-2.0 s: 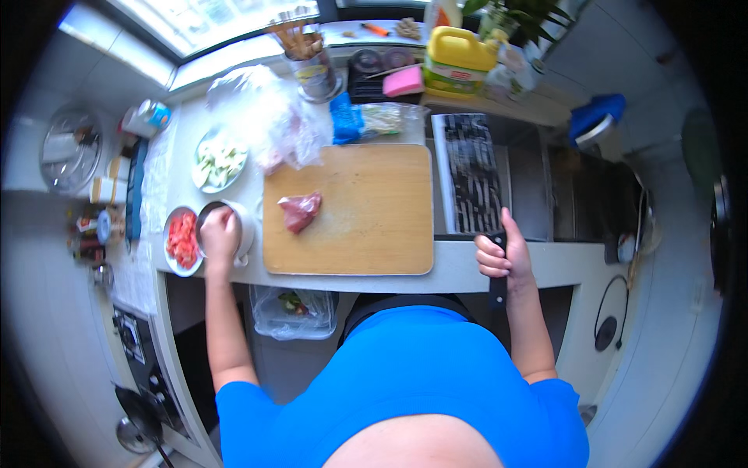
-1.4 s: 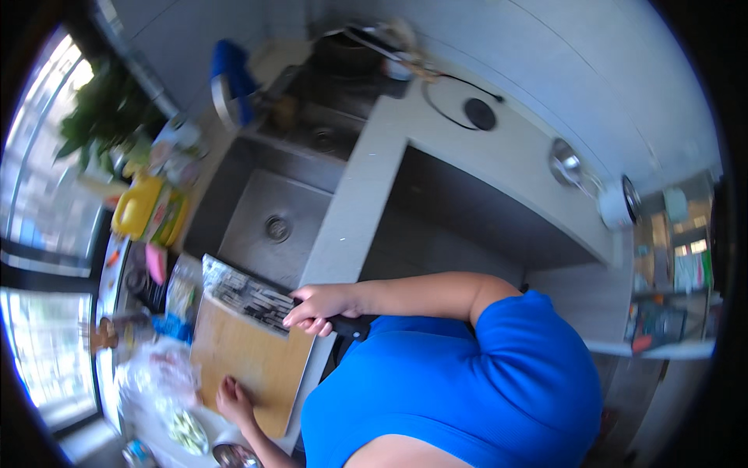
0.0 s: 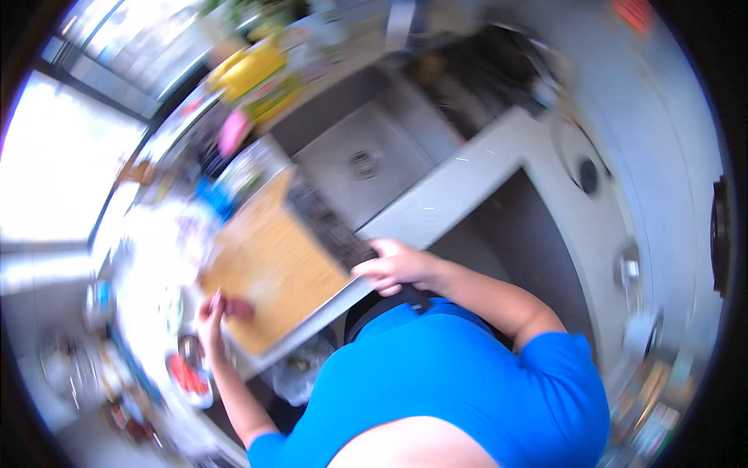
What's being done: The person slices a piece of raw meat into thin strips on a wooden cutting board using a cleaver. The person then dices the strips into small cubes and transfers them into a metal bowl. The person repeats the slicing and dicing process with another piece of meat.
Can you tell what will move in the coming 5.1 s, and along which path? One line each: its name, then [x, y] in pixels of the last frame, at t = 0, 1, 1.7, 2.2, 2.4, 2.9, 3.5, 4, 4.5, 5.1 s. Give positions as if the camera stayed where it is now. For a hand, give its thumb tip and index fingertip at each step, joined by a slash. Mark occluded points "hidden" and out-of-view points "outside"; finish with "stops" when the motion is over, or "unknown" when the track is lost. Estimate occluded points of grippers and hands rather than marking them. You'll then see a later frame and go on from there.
black cleaver: [327, 225] [297, 234] [307, 284] [289, 288] [298, 286] [313, 280] [339, 276] [332, 235] [350, 192] [412, 130]
large chunk of raw meat: [237, 309] [256, 264] [301, 263] [303, 257] [300, 259] [299, 260] [299, 261] [299, 260] [296, 262] [293, 264]
left hand: [220, 298]/[221, 295] [257, 285]/[249, 277] [306, 288]/[296, 284] [315, 285]/[303, 277] [310, 290]/[299, 282] [309, 288]/[300, 282] [285, 300]/[278, 300] [291, 267]/[287, 262] [296, 240]/[294, 233] [360, 221]/[348, 199]
right hand: [353, 271]/[358, 265] [340, 265]/[340, 257] [347, 288]/[343, 275] [322, 286]/[320, 271] [331, 283]/[329, 267] [346, 280]/[343, 269] [384, 269]/[376, 258] [379, 246]/[374, 242] [398, 219]/[394, 215] [454, 173]/[461, 199]

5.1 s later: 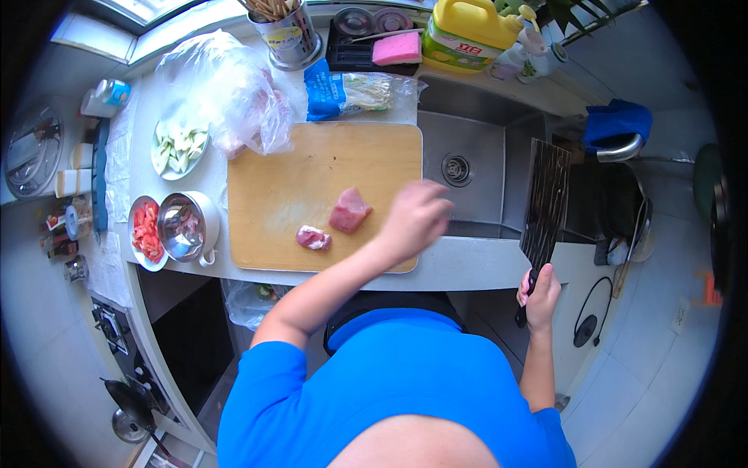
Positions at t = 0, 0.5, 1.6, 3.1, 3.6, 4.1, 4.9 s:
black cleaver: [546, 205] [496, 183] [444, 193] [354, 196] [378, 181] [377, 209] [353, 184]
large chunk of raw meat: [349, 211] [296, 196] [242, 199] stops
small fatty piece of raw meat: [313, 238] [313, 238] [372, 192] hidden [371, 196] hidden hidden
left hand: [441, 227]/[452, 202] [300, 201]/[292, 188] [371, 202]/[372, 187] [365, 214]/[367, 199] stops
right hand: [547, 265]/[529, 285] [513, 247]/[500, 265] [447, 249]/[445, 244] [394, 230]/[396, 210] [415, 218]/[414, 206] [419, 246]/[422, 230] [398, 219]/[398, 206]

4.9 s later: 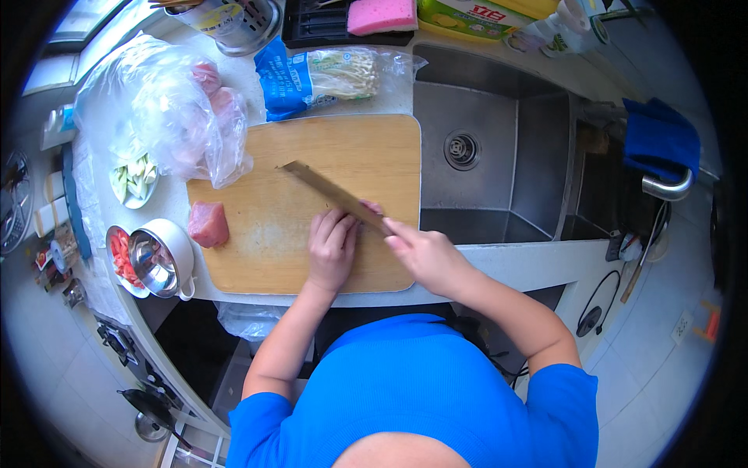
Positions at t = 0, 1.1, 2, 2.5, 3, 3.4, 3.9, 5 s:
black cleaver: [334, 195] [318, 198] [354, 194] [363, 230] [353, 220] [342, 216] [314, 201] [326, 210]
right hand: [391, 239]/[391, 217] [372, 241]/[370, 215] [401, 241]/[398, 221] [413, 277]/[417, 252] [398, 263]/[399, 236] [384, 254]/[385, 228] [368, 244]/[373, 223] [375, 250]/[378, 226]

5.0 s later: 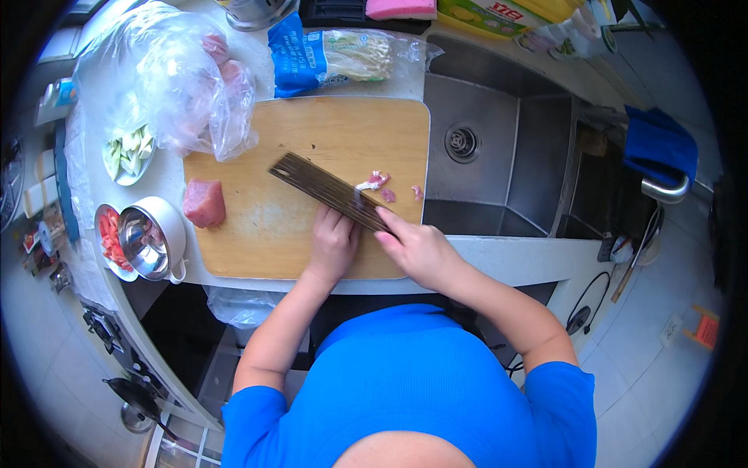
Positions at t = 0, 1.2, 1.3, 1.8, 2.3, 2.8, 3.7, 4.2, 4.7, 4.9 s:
black cleaver: [328, 192] [345, 201] [308, 187] [324, 199] [356, 185] [344, 205] [409, 156] [466, 154] [430, 158] [462, 144]
small fatty piece of raw meat: hidden hidden hidden hidden [365, 207] hidden hidden [344, 221] stops
bunch of thin meat slices: [380, 185] [380, 185] [380, 185] [380, 185] [380, 185] [380, 185] [380, 185] [414, 201] [384, 253] [369, 231]
left hand: [355, 219]/[356, 205] [353, 217]/[356, 202] [352, 217]/[355, 203] [348, 220]/[353, 205] [354, 218]/[355, 207] [352, 221]/[355, 206] [370, 215]/[369, 202] [398, 191]/[405, 181] [376, 179]/[391, 175] [378, 186]/[383, 176]
right hand: [377, 235]/[380, 211] [390, 240]/[388, 220] [369, 230]/[368, 208] [373, 239]/[376, 214] [401, 229]/[395, 220] [391, 244]/[391, 226] [460, 208]/[450, 243] [512, 198]/[502, 263] [485, 192]/[480, 255] [509, 184]/[499, 246]

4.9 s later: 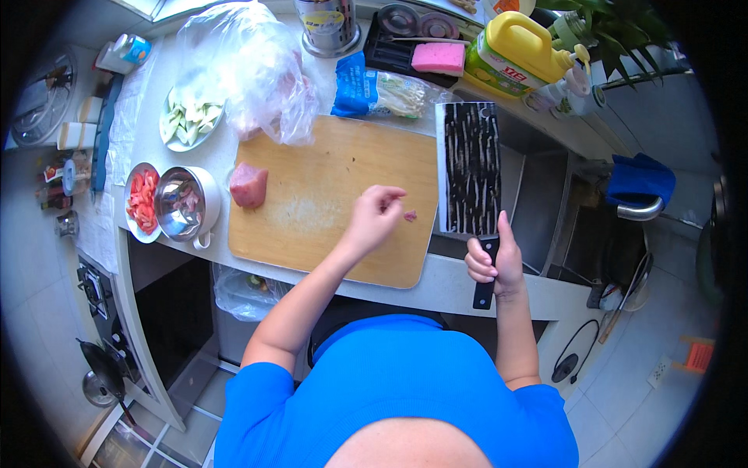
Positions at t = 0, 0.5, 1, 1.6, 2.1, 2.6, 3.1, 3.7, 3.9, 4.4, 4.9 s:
black cleaver: [470, 173] [485, 176] [431, 189] [396, 197] [384, 209] [390, 207] [359, 186] [388, 219] [389, 222] [389, 218] [370, 200]
small fatty piece of raw meat: [369, 220] [369, 220] [369, 220] [385, 207] [396, 198] [396, 200] hidden hidden hidden hidden hidden
left hand: [398, 204]/[403, 197] [248, 187]/[253, 182] [340, 235]/[340, 217] [385, 218]/[396, 203] [379, 221]/[390, 201] [379, 220]/[390, 208] [378, 224]/[388, 205] stops
right hand: [504, 208]/[493, 259] [518, 215]/[505, 263] [442, 249]/[443, 234] [429, 262]/[432, 242] [414, 258]/[421, 240] [422, 248]/[422, 234] [397, 235]/[402, 218] [429, 269]/[428, 250] [423, 270]/[428, 250] [413, 256]/[420, 233] [401, 242]/[406, 222]

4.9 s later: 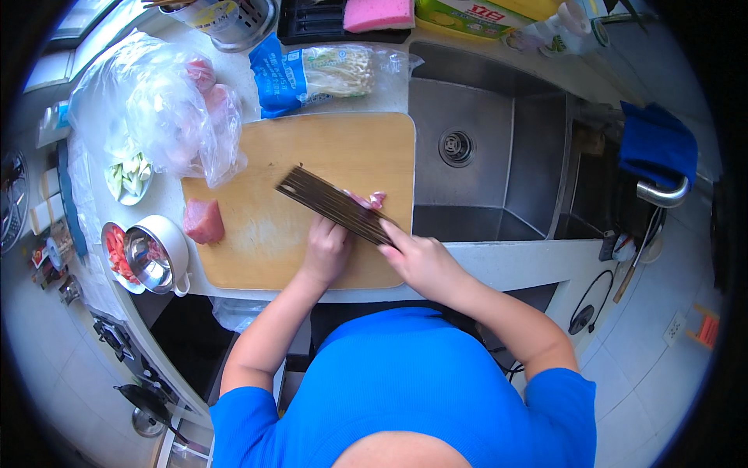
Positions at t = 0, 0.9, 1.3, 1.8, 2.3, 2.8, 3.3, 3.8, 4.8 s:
black cleaver: [333, 205] [323, 203] [345, 210] [352, 196] [362, 189] [305, 191] [299, 187] [354, 227] [340, 203]
right hand: [377, 247]/[380, 219] [373, 249]/[375, 222] [384, 257]/[386, 228] [402, 251]/[400, 229] [411, 253]/[409, 228] [361, 236]/[363, 212] [354, 228]/[357, 206] [402, 277]/[404, 250] [384, 245]/[386, 224]

